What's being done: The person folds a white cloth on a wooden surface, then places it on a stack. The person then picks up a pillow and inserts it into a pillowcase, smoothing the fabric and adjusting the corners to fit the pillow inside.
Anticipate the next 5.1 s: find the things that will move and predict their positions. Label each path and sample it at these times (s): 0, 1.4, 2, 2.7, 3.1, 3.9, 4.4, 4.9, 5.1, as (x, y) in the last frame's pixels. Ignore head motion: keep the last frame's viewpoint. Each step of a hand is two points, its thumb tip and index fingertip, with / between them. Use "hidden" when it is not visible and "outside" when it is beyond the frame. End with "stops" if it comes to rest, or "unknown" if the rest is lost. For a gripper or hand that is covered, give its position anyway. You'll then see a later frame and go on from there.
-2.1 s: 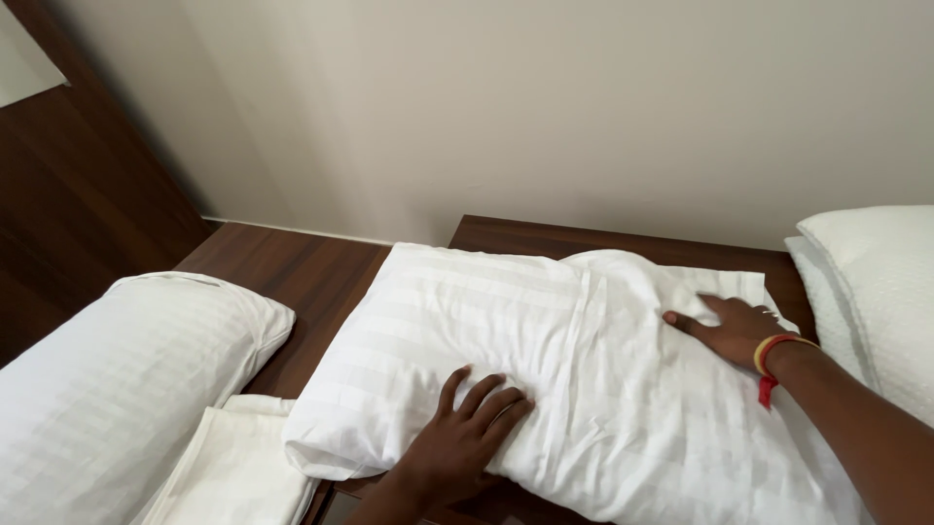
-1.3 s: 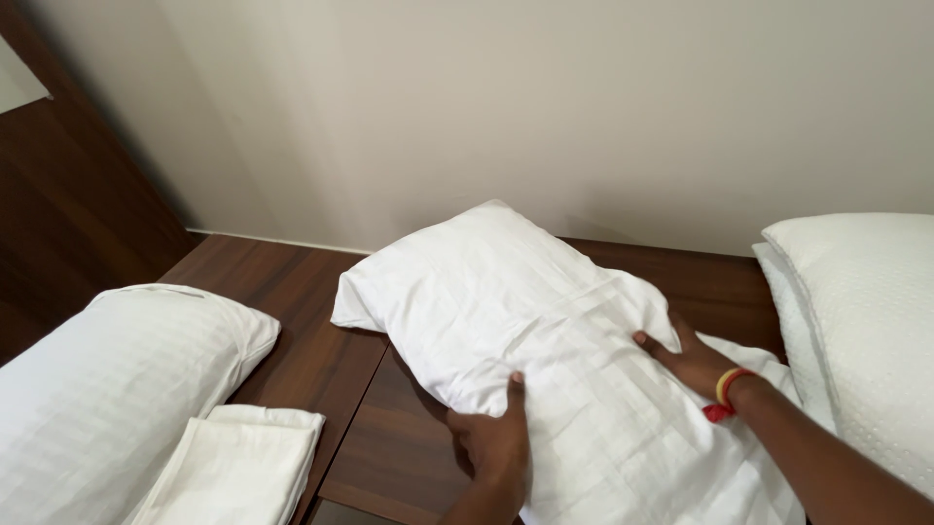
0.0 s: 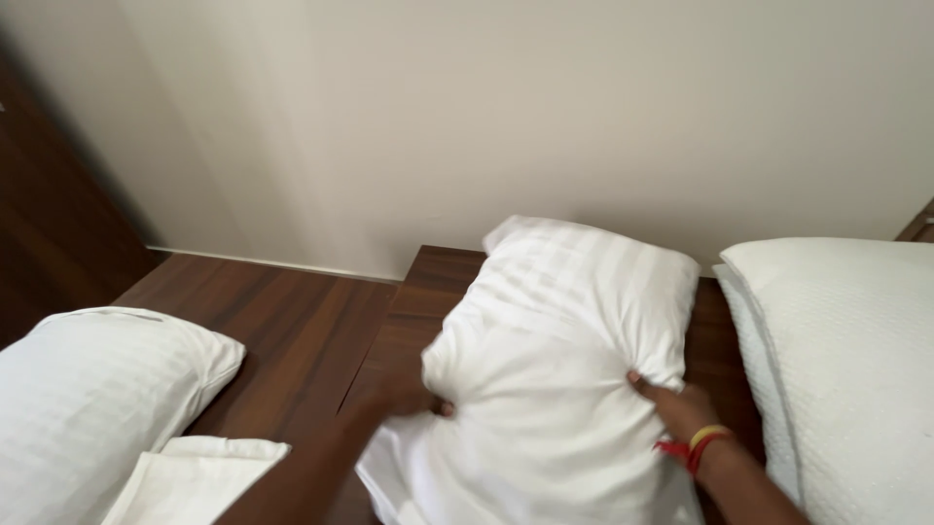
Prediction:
white striped pillowcase: (547, 372) (512, 388) (519, 403) (507, 374) (509, 379) (510, 368) (509, 374) (525, 365) (522, 358)
left hand: (428, 356)/(407, 321) (382, 465)/(435, 386) (434, 441)/(429, 398) (386, 385)/(293, 404) (387, 411)/(337, 427) (368, 444)/(366, 459) (401, 429)/(357, 418) (488, 497)/(458, 381) (491, 485)/(457, 378)
right hand: (629, 377)/(652, 394) (625, 426)/(639, 446) (609, 466)/(612, 465) (624, 396)/(583, 367) (631, 390)/(607, 361) (547, 377)/(553, 386) (543, 378)/(552, 379) (553, 395)/(551, 386) (551, 410)/(535, 383)

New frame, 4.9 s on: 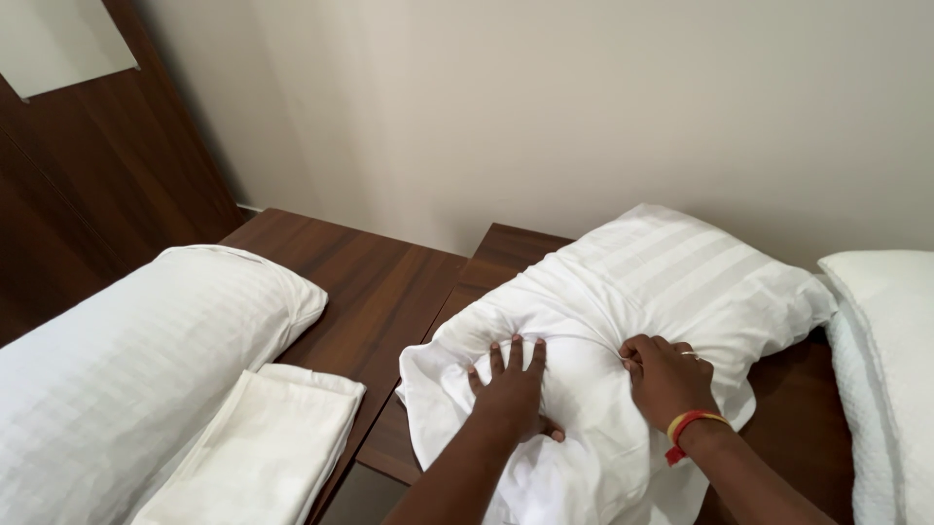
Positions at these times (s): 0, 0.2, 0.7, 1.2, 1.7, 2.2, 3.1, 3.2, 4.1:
white striped pillowcase: (606, 332) (604, 325) (620, 333) (619, 342) (620, 345) (616, 354) (609, 352) (612, 352) (604, 354)
left hand: (560, 447)/(538, 339) (563, 438)/(537, 336) (564, 437)/(542, 339) (563, 438)/(542, 343) (565, 436)/(543, 343) (568, 437)/(541, 344) (541, 425)/(547, 410) (543, 425)/(544, 407) (462, 359)/(460, 341)
right hand: (631, 365)/(628, 357) (628, 378)/(613, 351) (621, 416)/(605, 385) (593, 455)/(602, 405) (601, 445)/(605, 433) (609, 426)/(615, 428) (543, 489)/(575, 453) (577, 471)/(587, 452) (583, 430)/(573, 421)

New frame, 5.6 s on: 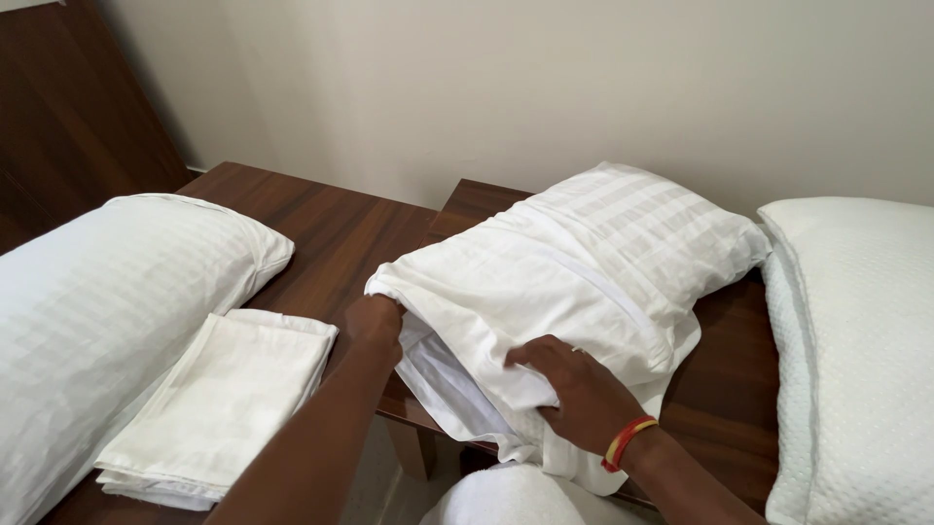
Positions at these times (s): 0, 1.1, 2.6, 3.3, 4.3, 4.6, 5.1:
white striped pillowcase: (572, 289) (580, 280) (591, 284) (598, 282) (604, 286) (626, 273) (609, 280)
white textured pillow: hidden (500, 374) (478, 345) (468, 330) (499, 368) (508, 357) (494, 335)
left hand: (388, 292)/(394, 293) (414, 258)/(407, 256) (430, 254)/(430, 260) (434, 260)/(448, 272) (428, 251)/(451, 254) (405, 268)/(427, 286) (491, 323)/(459, 356)
right hand: (535, 419)/(507, 358) (528, 362)/(529, 353) (509, 352)/(490, 310) (479, 372)/(497, 320) (480, 357)/(502, 342) (569, 310)/(548, 276) (586, 471)/(530, 345)

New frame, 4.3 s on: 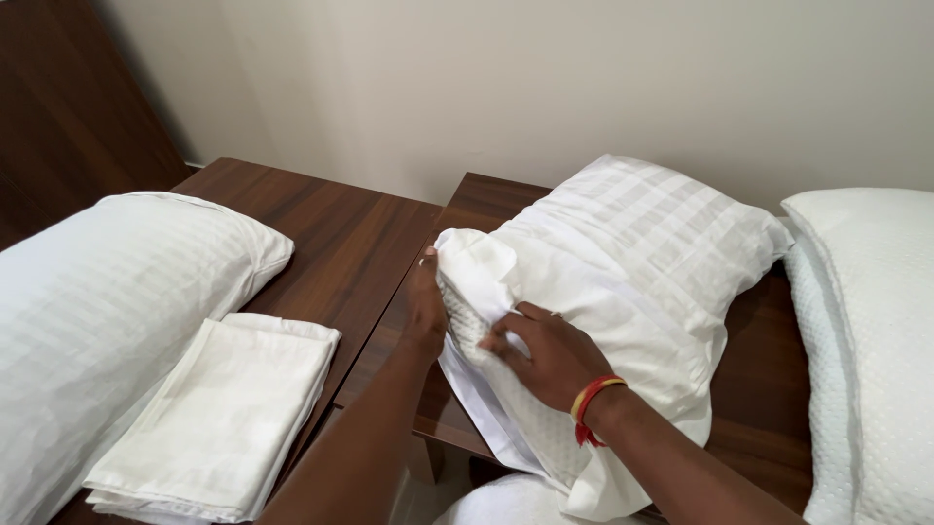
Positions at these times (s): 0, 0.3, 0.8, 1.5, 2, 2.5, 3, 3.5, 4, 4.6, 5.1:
white striped pillowcase: (613, 284) (637, 272) (620, 280) (630, 283) (631, 278) (628, 276) (631, 269) (635, 269) (630, 254) (626, 251) (633, 259)
white textured pillow: (504, 372) (512, 358) (497, 337) (521, 347) (519, 337) (517, 334) (521, 342) (515, 348) (531, 355) (532, 362) (547, 377)
left hand: (427, 250)/(452, 252) (404, 267)/(427, 285) (495, 325)/(461, 358) (562, 367)/(526, 373) (569, 382)/(551, 391) (573, 375)/(564, 371) (565, 376)/(537, 381) (465, 267)/(427, 256) (477, 277)/(453, 259) (487, 283)/(462, 274) (467, 302)/(456, 288)
right hand: (483, 363)/(507, 346) (577, 311)/(554, 275) (598, 481)/(536, 349) (608, 470)/(567, 349) (674, 412)/(593, 337) (605, 473)/(584, 349) (656, 427)/(609, 362) (590, 402)/(587, 387) (616, 330)/(597, 294) (560, 316)/(553, 294) (501, 274)/(480, 255)

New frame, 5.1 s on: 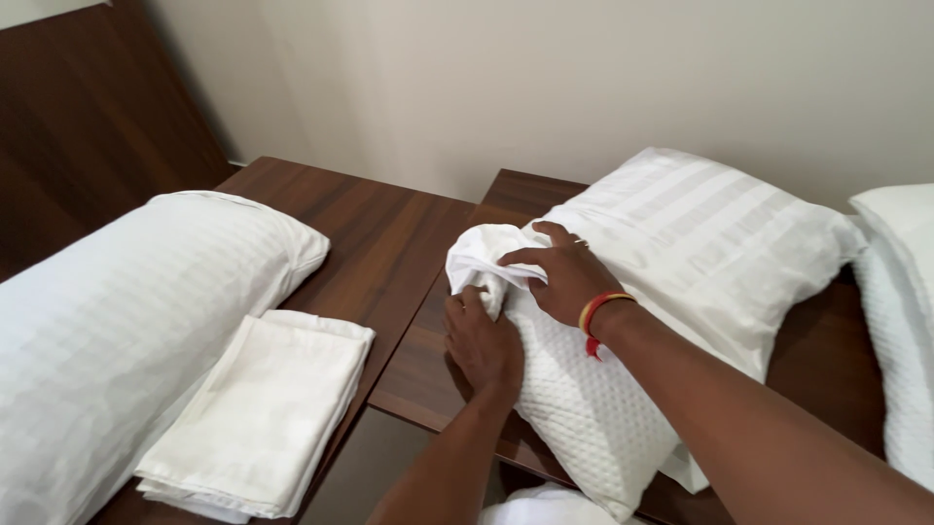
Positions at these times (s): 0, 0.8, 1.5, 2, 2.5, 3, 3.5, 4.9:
white striped pillowcase: (674, 270) (672, 264) (677, 260) (681, 256) (694, 272) (696, 296) (680, 283) (685, 278)
white textured pillow: (576, 394) (565, 381) (568, 377) (571, 373) (561, 359) (546, 361) (543, 352) (516, 333)
left hand: (492, 312)/(480, 297) (506, 273)/(492, 284) (503, 280)/(484, 308) (520, 307)/(473, 345) (573, 384)/(541, 374) (577, 372)/(548, 363) (589, 395)/(530, 382) (622, 408)/(618, 379)
right hand: (528, 283)/(506, 263) (520, 280)/(505, 263) (544, 287)/(519, 280) (594, 322)/(582, 260) (662, 352)/(670, 312) (648, 427)/(639, 350) (746, 438)/(691, 395) (641, 427)/(637, 394)

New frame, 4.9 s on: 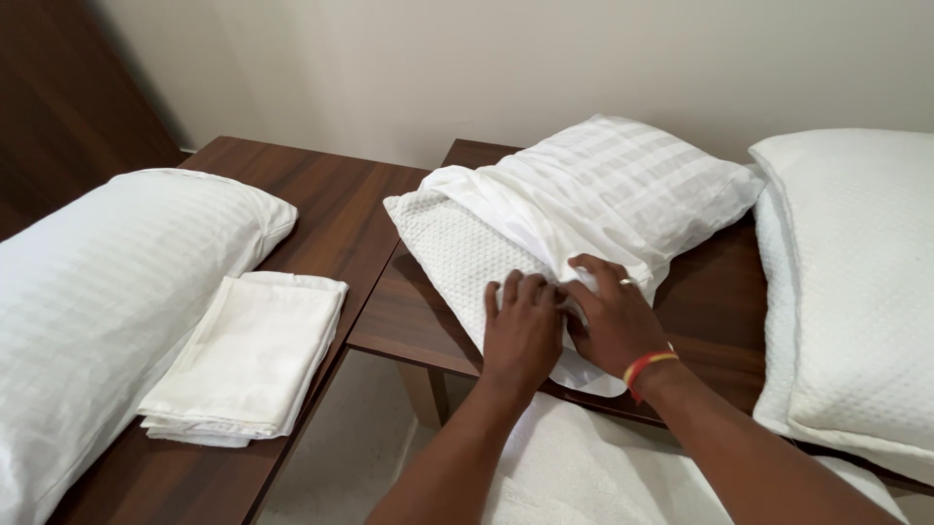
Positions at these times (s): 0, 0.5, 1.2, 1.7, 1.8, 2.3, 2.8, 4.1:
white striped pillowcase: (595, 204) (594, 207) (595, 207) (590, 206) (588, 207) (584, 210) (571, 223) (563, 231)
white textured pillow: (470, 262) (470, 264) (464, 263) (461, 259) (456, 258) (454, 262) (414, 272) (392, 261)
left hand: (556, 314)/(552, 292) (547, 334)/(551, 324) (548, 315)/(560, 297) (564, 326)/(549, 284) (567, 335)/(547, 281) (535, 314)/(545, 295) (499, 331)/(489, 261) (466, 285)/(447, 249)
right hand: (570, 324)/(564, 298) (604, 326)/(580, 307) (590, 318)/(570, 302) (599, 313)/(580, 286) (569, 334)/(556, 293) (590, 343)/(569, 305) (552, 331)/(540, 286) (521, 260)/(527, 233)

